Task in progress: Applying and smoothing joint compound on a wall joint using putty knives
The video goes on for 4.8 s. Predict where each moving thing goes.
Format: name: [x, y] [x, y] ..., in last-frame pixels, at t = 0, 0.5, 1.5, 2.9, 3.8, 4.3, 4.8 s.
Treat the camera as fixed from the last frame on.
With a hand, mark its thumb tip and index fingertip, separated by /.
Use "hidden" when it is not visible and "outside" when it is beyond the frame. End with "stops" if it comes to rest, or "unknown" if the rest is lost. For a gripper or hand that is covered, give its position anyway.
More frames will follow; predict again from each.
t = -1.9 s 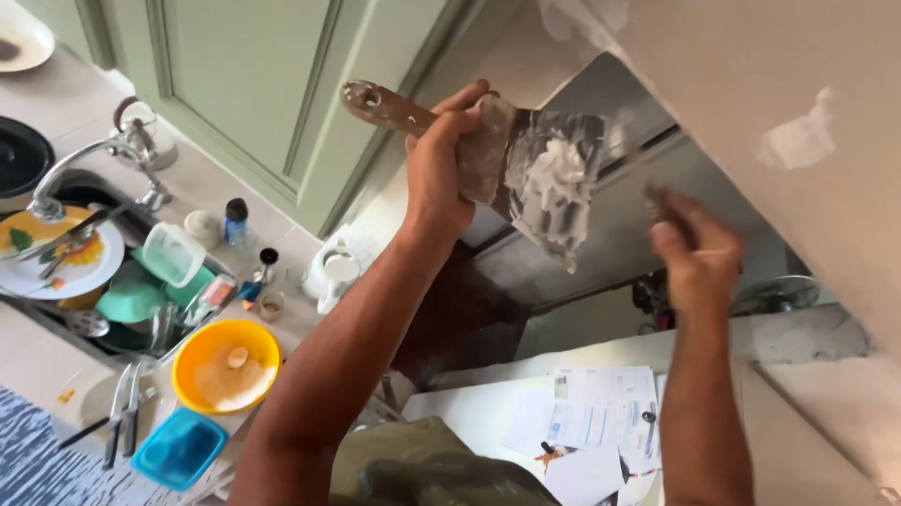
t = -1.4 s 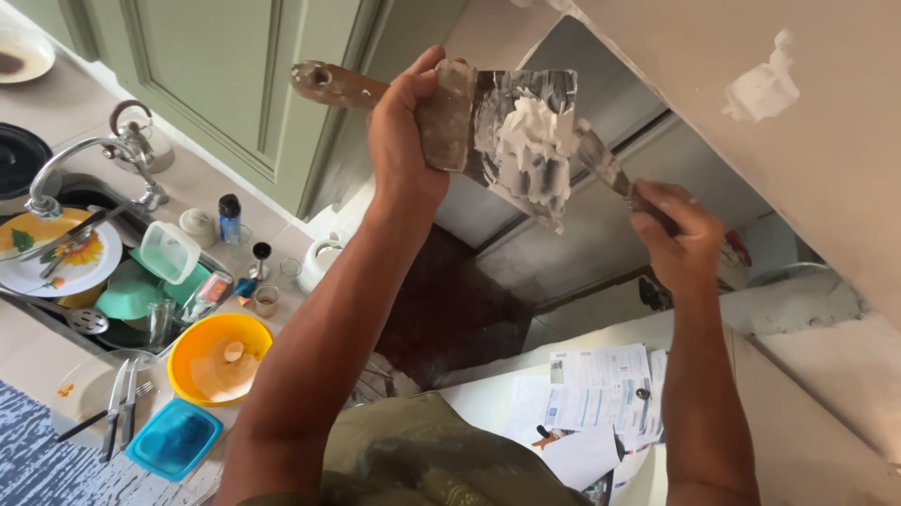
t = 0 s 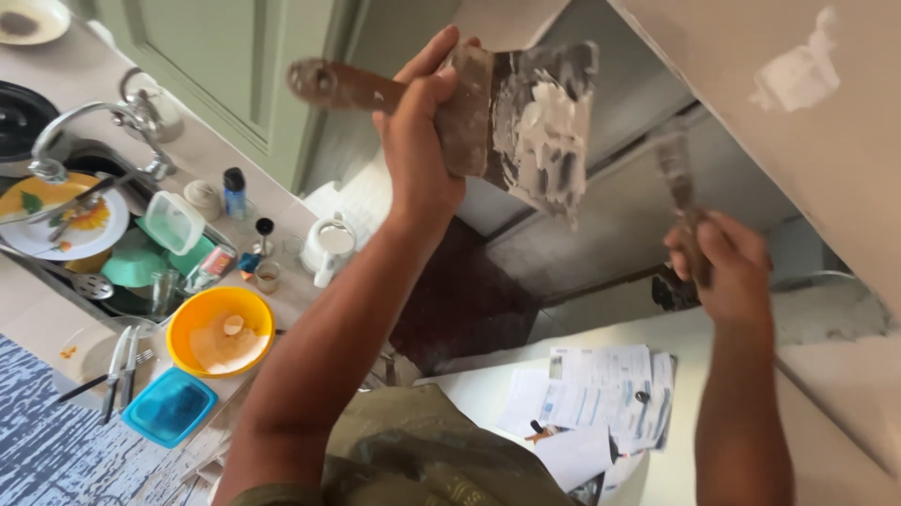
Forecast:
wide putty knife with wooden handle: [465, 112] [478, 114] [499, 141] [422, 109] [415, 95] stops
narrow putty knife: [686, 208] [620, 233] [597, 207] outside outside outside outside
left hand: [445, 80]/[452, 31] [468, 99]/[469, 36] [501, 134]/[509, 80] [422, 83]/[433, 45] [411, 75]/[422, 42] [416, 81]/[426, 42] [416, 77]/[429, 47]
right hand: [696, 223]/[672, 222] [639, 255]/[621, 235] [621, 227]/[595, 206] outside outside outside outside

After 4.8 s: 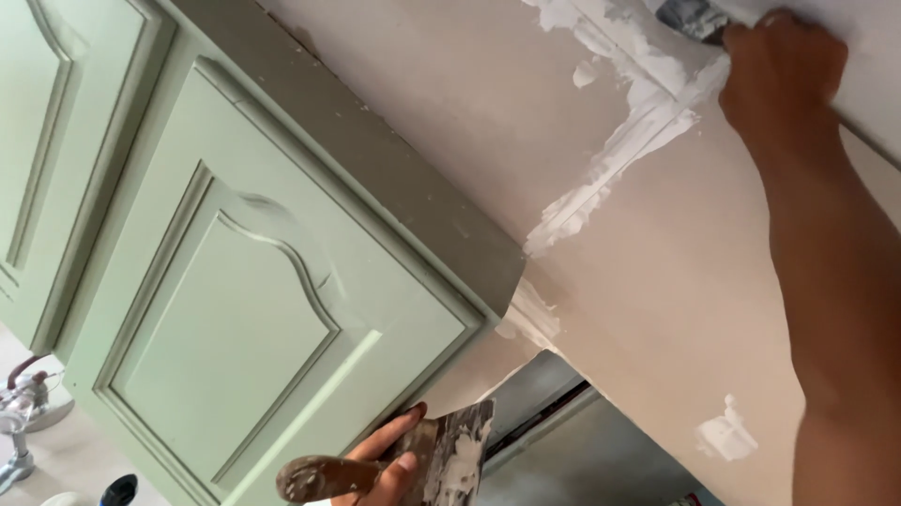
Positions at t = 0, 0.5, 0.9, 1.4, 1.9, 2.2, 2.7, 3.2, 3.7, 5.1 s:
wide putty knife with wooden handle: [412, 464] [408, 466] [405, 479] outside outside outside outside outside outside [411, 470]
narrow putty knife: [721, 29] [773, 72] [778, 181] outside outside outside outside outside outside hidden
left hand: [412, 451]/[420, 412] [404, 453]/[411, 411] [405, 462]/[407, 418] [468, 497]/[470, 432] outside/[496, 451] outside/[494, 461] outside outside outside [415, 464]/[426, 432]
right hand: [752, 82]/[736, 51] [813, 129]/[786, 89] [783, 218]/[786, 177] outside/[660, 489] outside outside outside outside outside [761, 66]/[758, 74]

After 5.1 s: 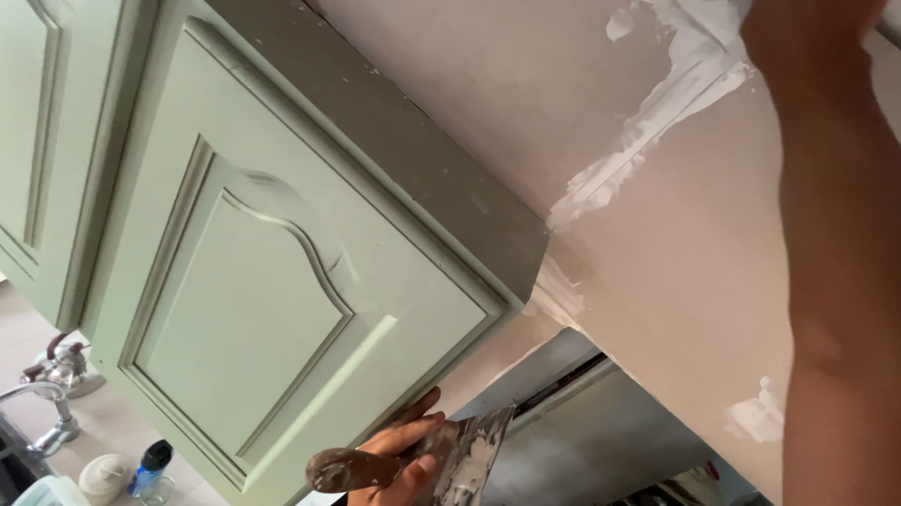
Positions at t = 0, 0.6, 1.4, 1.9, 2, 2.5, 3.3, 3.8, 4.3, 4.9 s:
wide putty knife with wooden handle: [427, 461] [431, 484] [438, 486] [427, 463] [428, 463] [431, 468] [424, 468] outside outside outside
narrow putty knife: hidden [835, 25] [817, 2] outside outside outside [859, 18] [769, 468] outside outside
left hand: [430, 456]/[442, 422] [429, 476]/[441, 434] [435, 474]/[447, 436] [431, 456]/[446, 423] [429, 454]/[443, 423] [436, 454]/[449, 423] [425, 459]/[439, 416] [470, 496]/[475, 445] outside/[521, 470] outside/[517, 483]
right hand: [828, 14]/[823, 25] [886, 78]/[869, 60] [801, 11]/outside [812, 59]/[814, 24] [834, 43]/[830, 2] outside outside outside/[773, 455] outside outside

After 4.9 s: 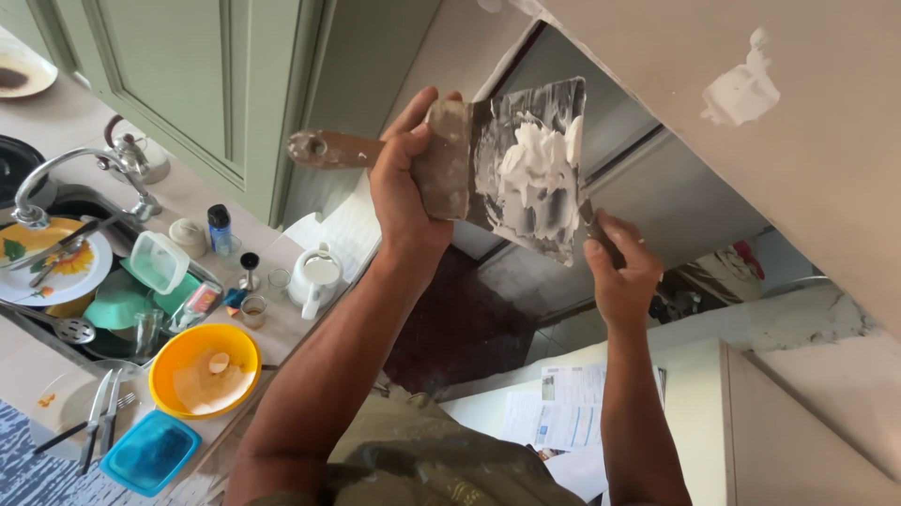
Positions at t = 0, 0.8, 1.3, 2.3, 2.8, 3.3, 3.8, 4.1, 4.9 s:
wide putty knife with wooden handle: [445, 160] [472, 155] [466, 157] [373, 150] [365, 146] [365, 146] [360, 143] [358, 138] [398, 146]
narrow putty knife: [594, 228] [573, 242] [603, 181] outside outside outside outside outside [588, 234]
left hand: [421, 136]/[432, 96] [473, 155]/[481, 107] [467, 162]/[479, 110] [368, 135]/[387, 107] [363, 136]/[378, 104] [364, 135]/[380, 107] [358, 133]/[373, 103] [356, 123]/[371, 96] [395, 130]/[398, 76]
right hand: [597, 242]/[606, 215] [597, 259]/[563, 242] [630, 208]/[595, 183] outside outside outside outside outside [613, 250]/[593, 249]

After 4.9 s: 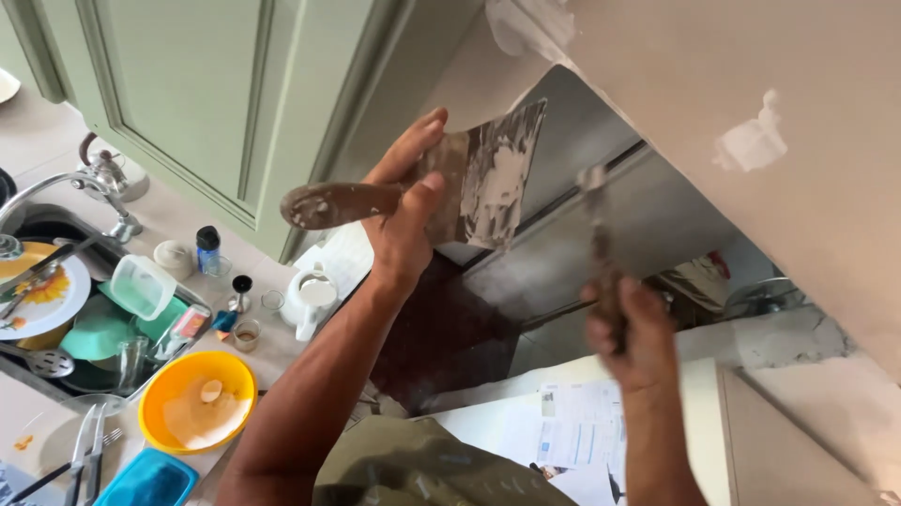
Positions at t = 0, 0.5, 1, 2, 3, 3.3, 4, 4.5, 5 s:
wide putty knife with wooden handle: [442, 190] [488, 220] [481, 209] [468, 208] [462, 206] [479, 212] [483, 208] [502, 235] [460, 253]
narrow putty knife: [604, 260] [572, 283] [600, 261] [608, 239] [648, 277] [640, 290] [610, 303] [583, 291] [739, 111]
left hand: [442, 177]/[442, 122] [493, 214]/[501, 154] [477, 202]/[486, 153] [456, 193]/[465, 150] [444, 185]/[454, 144] [462, 196]/[478, 152] [468, 202]/[481, 150] [507, 231]/[520, 187] [450, 229]/[455, 199]
right hand: [628, 276]/[608, 274] [596, 309]/[569, 283] [619, 288]/[594, 262] [626, 272]/[606, 250] [651, 288]/[650, 269] [655, 318]/[620, 291] [625, 328]/[610, 303] [601, 311]/[577, 294] [717, 158]/[729, 127]

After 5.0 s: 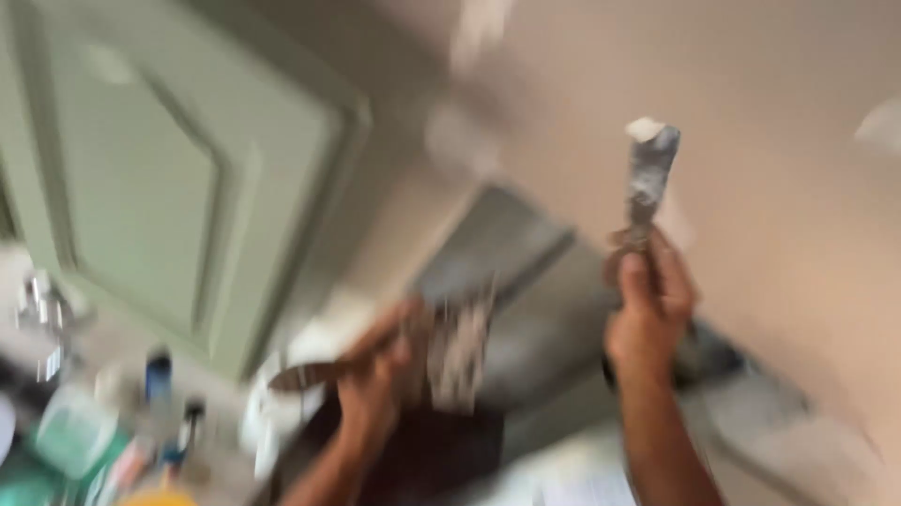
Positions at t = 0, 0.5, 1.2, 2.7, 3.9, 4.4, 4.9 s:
wide putty knife with wooden handle: [415, 358] [394, 358] [392, 352] [387, 357] [395, 349] [460, 334] [465, 335]
narrow putty knife: [641, 211] hidden hidden outside [608, 275] [586, 444] [533, 444]
left hand: [404, 337]/[408, 305] [391, 345]/[400, 313] [388, 337]/[400, 307] [382, 347]/[392, 317] [388, 332]/[391, 295] [451, 327]/[459, 284] [463, 330]/[468, 294]
right hand: [631, 250]/[636, 224] outside outside outside [623, 291]/[597, 278] [609, 458]/[576, 448] [556, 461]/[521, 443]

